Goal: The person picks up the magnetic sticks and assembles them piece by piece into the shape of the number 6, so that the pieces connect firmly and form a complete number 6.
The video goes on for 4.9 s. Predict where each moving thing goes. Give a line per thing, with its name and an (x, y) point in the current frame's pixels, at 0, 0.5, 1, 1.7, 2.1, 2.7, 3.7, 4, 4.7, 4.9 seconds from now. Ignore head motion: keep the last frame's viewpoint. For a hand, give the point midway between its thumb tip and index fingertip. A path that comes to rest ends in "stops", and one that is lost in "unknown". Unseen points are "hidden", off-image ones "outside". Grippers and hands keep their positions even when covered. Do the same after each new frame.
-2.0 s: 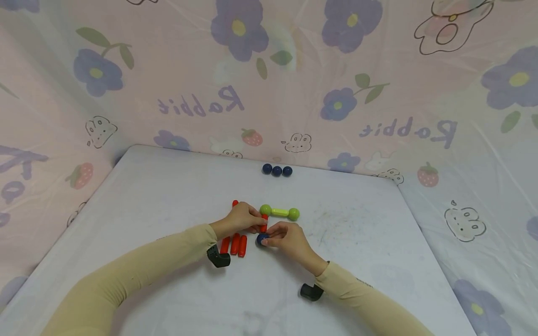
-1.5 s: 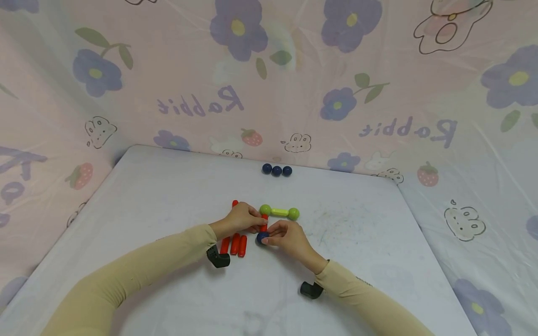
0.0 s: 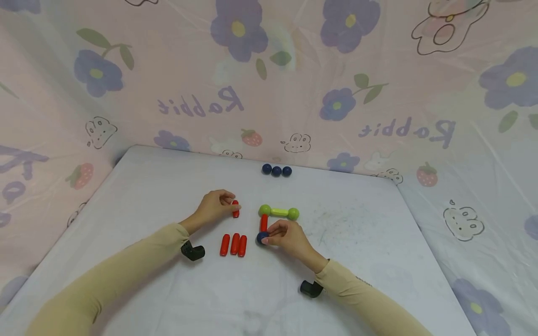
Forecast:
red magnetic stick: (236, 209) (236, 208) (238, 211) (247, 228) (256, 249) (265, 262) (259, 261) (257, 255) (261, 255) (261, 255)
left hand: (238, 204) (239, 207) (241, 208) (251, 225) (259, 247) (268, 258) (263, 257) stops

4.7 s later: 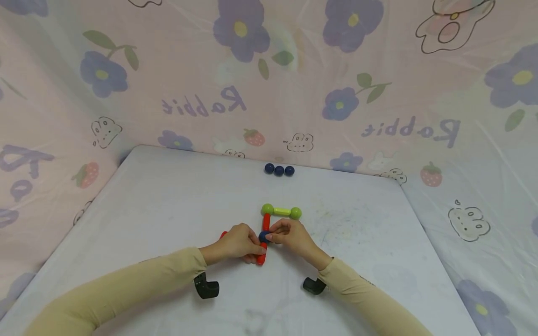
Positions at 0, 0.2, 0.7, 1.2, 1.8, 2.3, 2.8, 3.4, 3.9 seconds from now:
right hand: (270, 236) (270, 236) (271, 235) (283, 203) (297, 168) (297, 162) (292, 167) (292, 168) (293, 161)

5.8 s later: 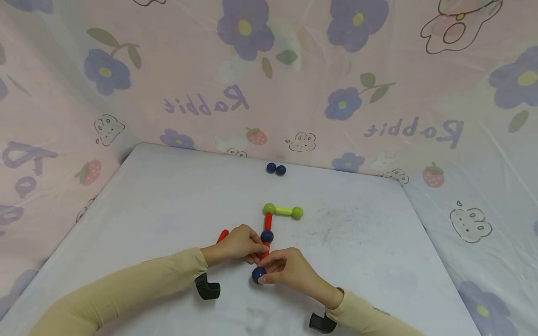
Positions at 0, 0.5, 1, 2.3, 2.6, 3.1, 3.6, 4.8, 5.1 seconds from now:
left hand: (268, 253) (269, 253) (269, 253) (268, 253) (268, 253) (268, 253) (265, 255) (264, 273) (264, 273)
right hand: (261, 276) (262, 284) (265, 277) (265, 273) (266, 273) (266, 272) (273, 259) (244, 237) (242, 238)

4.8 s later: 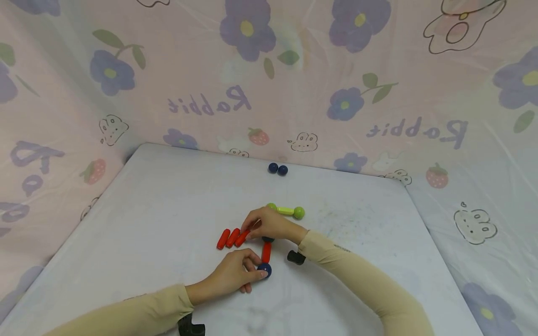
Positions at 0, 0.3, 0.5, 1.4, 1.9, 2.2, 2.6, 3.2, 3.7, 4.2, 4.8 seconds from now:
red magnetic stick: (242, 238) (242, 238) (242, 238) (241, 237) (246, 226) (257, 219) (278, 220) (286, 235) (284, 238) stops
right hand: (245, 236) (244, 238) (243, 239) (243, 239) (250, 227) (260, 221) (278, 223) (289, 238) stops

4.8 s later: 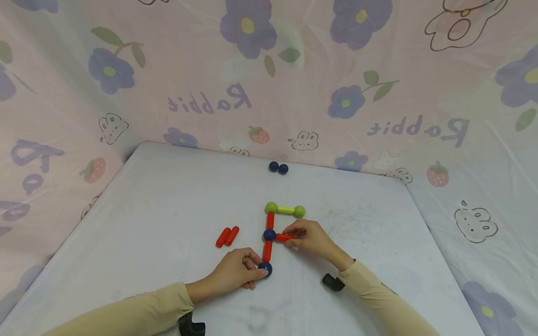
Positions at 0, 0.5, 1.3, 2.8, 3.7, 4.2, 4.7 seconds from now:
red magnetic stick: (232, 235) (232, 235) (232, 235) (232, 235) (244, 225) (267, 230) (284, 250)
right hand: (287, 240) (288, 237) (281, 220) (232, 237) (243, 227) (265, 232) (283, 253)

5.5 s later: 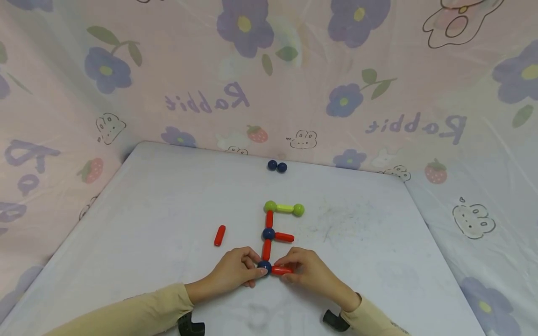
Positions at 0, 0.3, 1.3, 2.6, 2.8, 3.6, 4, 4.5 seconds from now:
left hand: (266, 271) (265, 271) (265, 272) (282, 238) stops
right hand: (281, 274) (281, 275) (281, 277) (293, 189) (291, 174) (289, 162) (283, 165) (284, 165)

